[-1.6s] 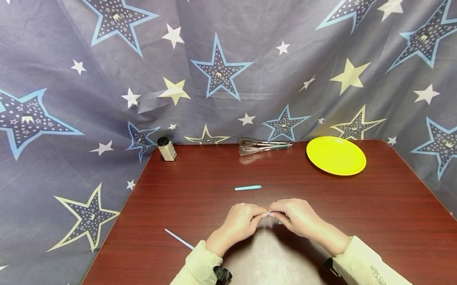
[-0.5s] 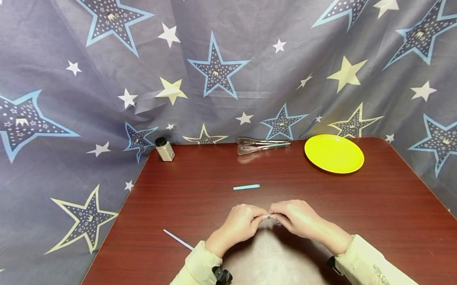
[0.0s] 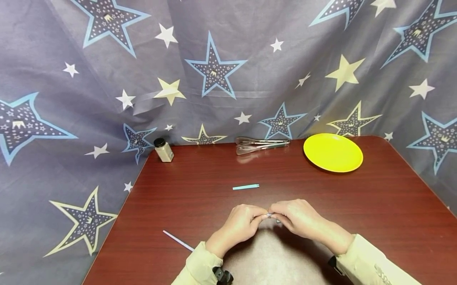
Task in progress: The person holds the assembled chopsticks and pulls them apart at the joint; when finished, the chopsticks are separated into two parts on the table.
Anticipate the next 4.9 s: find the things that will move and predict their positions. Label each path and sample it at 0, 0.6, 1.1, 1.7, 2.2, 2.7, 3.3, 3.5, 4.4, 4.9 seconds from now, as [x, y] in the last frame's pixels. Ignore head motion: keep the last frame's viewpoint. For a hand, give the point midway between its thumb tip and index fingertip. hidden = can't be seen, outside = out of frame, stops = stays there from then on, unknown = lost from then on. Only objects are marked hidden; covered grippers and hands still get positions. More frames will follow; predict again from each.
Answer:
lavender chopstick tip half: [262, 216] [262, 215] [262, 215] [261, 215] [255, 209] [248, 200] [240, 189] [241, 189] [248, 189] [248, 190]
lavender chopstick handle half: [274, 215] [274, 214] [274, 214] [274, 213] [286, 209] [292, 206] [288, 204] [289, 202] [286, 209] [286, 209]
left hand: [264, 216] [264, 215] [264, 215] [264, 213] [257, 208] [244, 198] [239, 189] stops
right hand: [267, 217] [267, 217] [268, 217] [267, 215] [274, 209] [284, 208] [282, 203] [281, 202] [281, 209] [282, 209]

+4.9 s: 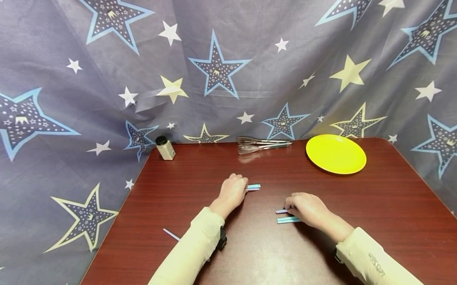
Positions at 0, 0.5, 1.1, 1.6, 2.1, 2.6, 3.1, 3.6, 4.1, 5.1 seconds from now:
lavender chopstick handle half: hidden hidden hidden hidden hidden [200, 257] [200, 257] [200, 257] [200, 257] [205, 244]
left hand: [240, 189] [241, 189] [242, 188] [241, 187] [242, 186] [238, 187] [222, 202] [205, 218] [191, 236] [169, 241]
right hand: [283, 210] [284, 211] [285, 211] [285, 212] [286, 214] [283, 214] [273, 211] [258, 217] [238, 234] [208, 249]

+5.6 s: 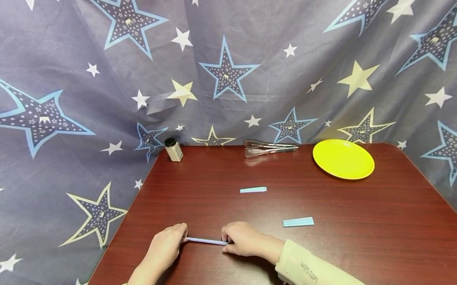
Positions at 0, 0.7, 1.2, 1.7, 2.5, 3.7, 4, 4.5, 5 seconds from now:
lavender chopstick tip half: [193, 239] [217, 229] [239, 222] [260, 220] [272, 218] [253, 199] [255, 195] [258, 194] [259, 193]
lavender chopstick handle half: [218, 242] [242, 227] [261, 219] [270, 220] [282, 218] [296, 209] [293, 213] [294, 215] [297, 217]
left hand: [182, 238] [207, 227] [232, 221] [256, 220] [269, 218] [247, 200] [247, 194] stops
right hand: [221, 246] [234, 230] [249, 222] [265, 220] [272, 219] [285, 207] [285, 212] [286, 214] [289, 214]

